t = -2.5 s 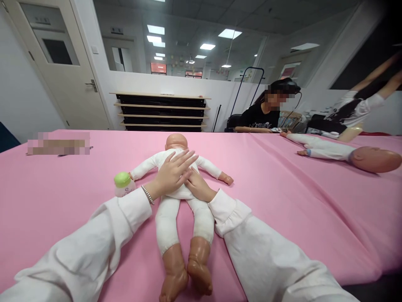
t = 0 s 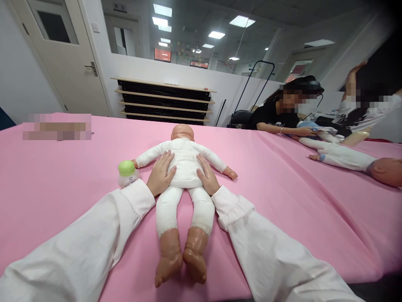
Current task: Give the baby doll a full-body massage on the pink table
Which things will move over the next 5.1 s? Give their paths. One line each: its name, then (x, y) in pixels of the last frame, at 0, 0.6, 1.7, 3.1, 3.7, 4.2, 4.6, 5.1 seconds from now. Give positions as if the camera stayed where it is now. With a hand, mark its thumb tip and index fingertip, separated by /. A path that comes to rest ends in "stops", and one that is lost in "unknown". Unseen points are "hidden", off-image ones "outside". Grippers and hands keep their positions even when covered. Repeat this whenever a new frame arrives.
left hand: (175, 167)/(176, 155) (177, 174)/(188, 169) (182, 180)/(189, 170) (175, 168)/(179, 163) (175, 167)/(177, 156) (178, 173)/(187, 169) (175, 168)/(178, 161) (177, 170)/(186, 166)
right hand: (196, 170)/(194, 157) (191, 180)/(183, 169) (189, 178)/(183, 170) (190, 174)/(187, 169) (190, 172)/(192, 158) (189, 175)/(182, 168) (191, 172)/(195, 158) (189, 174)/(183, 165)

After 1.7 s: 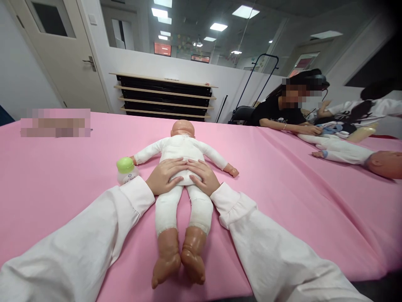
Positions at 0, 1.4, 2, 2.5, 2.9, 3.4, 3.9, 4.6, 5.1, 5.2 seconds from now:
left hand: (183, 177)/(190, 167) (175, 165)/(179, 160) (175, 164)/(177, 153) (178, 170)/(187, 166) (176, 165)/(179, 158) (177, 167)/(186, 162) (180, 170)/(186, 167) (179, 168)/(184, 165) (177, 165)/(179, 159) (178, 168)/(183, 165)
right hand: (190, 175)/(183, 167) (191, 171)/(188, 166) (191, 169)/(192, 155) (190, 172)/(182, 165) (191, 169)/(195, 155) (190, 171)/(183, 161) (190, 172)/(184, 168) (191, 171)/(186, 162) (192, 169)/(190, 159) (191, 171)/(186, 166)

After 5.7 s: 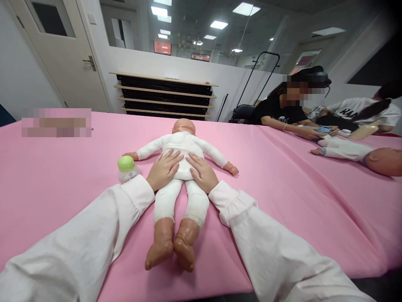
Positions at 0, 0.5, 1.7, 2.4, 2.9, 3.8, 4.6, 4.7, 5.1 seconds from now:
left hand: (178, 165)/(185, 156) (173, 162)/(176, 157) (174, 163)/(175, 160) (189, 155)/(187, 158) (186, 148)/(182, 139) (185, 148)/(181, 137) (172, 145)/(170, 139) (172, 145)/(170, 139) (169, 146)/(165, 143)
right hand: (190, 169)/(185, 157) (187, 164)/(180, 156) (176, 152)/(172, 143) (191, 148)/(193, 139) (189, 149)/(190, 140) (187, 150)/(189, 140) (176, 154)/(178, 141) (177, 152)/(181, 140) (195, 148)/(204, 144)

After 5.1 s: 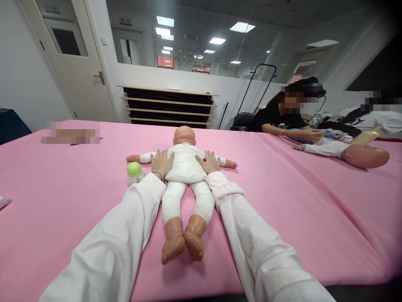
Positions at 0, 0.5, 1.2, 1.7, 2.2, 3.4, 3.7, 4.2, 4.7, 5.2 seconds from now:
baby doll with white cloth body: (185, 170) (186, 171) (186, 170) (186, 170) (183, 171) (184, 171) (185, 170) (194, 171) stops
left hand: (172, 153)/(169, 150) (169, 152)/(166, 144) (161, 152)/(155, 143) (164, 155)/(163, 152) (162, 156)/(161, 155) (166, 158)/(163, 154) (167, 158)/(163, 153) (179, 177)/(184, 165) (195, 229)/(209, 223) (191, 203)/(199, 199)
right hand: (197, 155)/(206, 151) (203, 154)/(201, 146) (208, 155)/(213, 147) (210, 158)/(214, 154) (194, 174)/(191, 160) (184, 230)/(173, 223) (192, 213)/(181, 208) (201, 199)/(192, 197) (200, 195)/(193, 198) (199, 194)/(192, 197)

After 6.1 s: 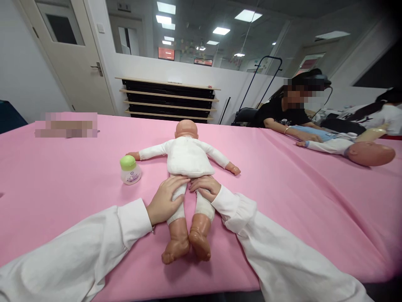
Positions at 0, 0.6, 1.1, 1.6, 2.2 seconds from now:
left hand: (183, 193)/(193, 184) (187, 216)/(197, 219) (187, 200)/(197, 197) (189, 222)/(200, 224) (189, 204)/(201, 187)
right hand: (197, 188)/(191, 193) (197, 188)/(191, 193) (197, 187)/(191, 192) (197, 189)/(190, 194) (195, 195)/(185, 184)

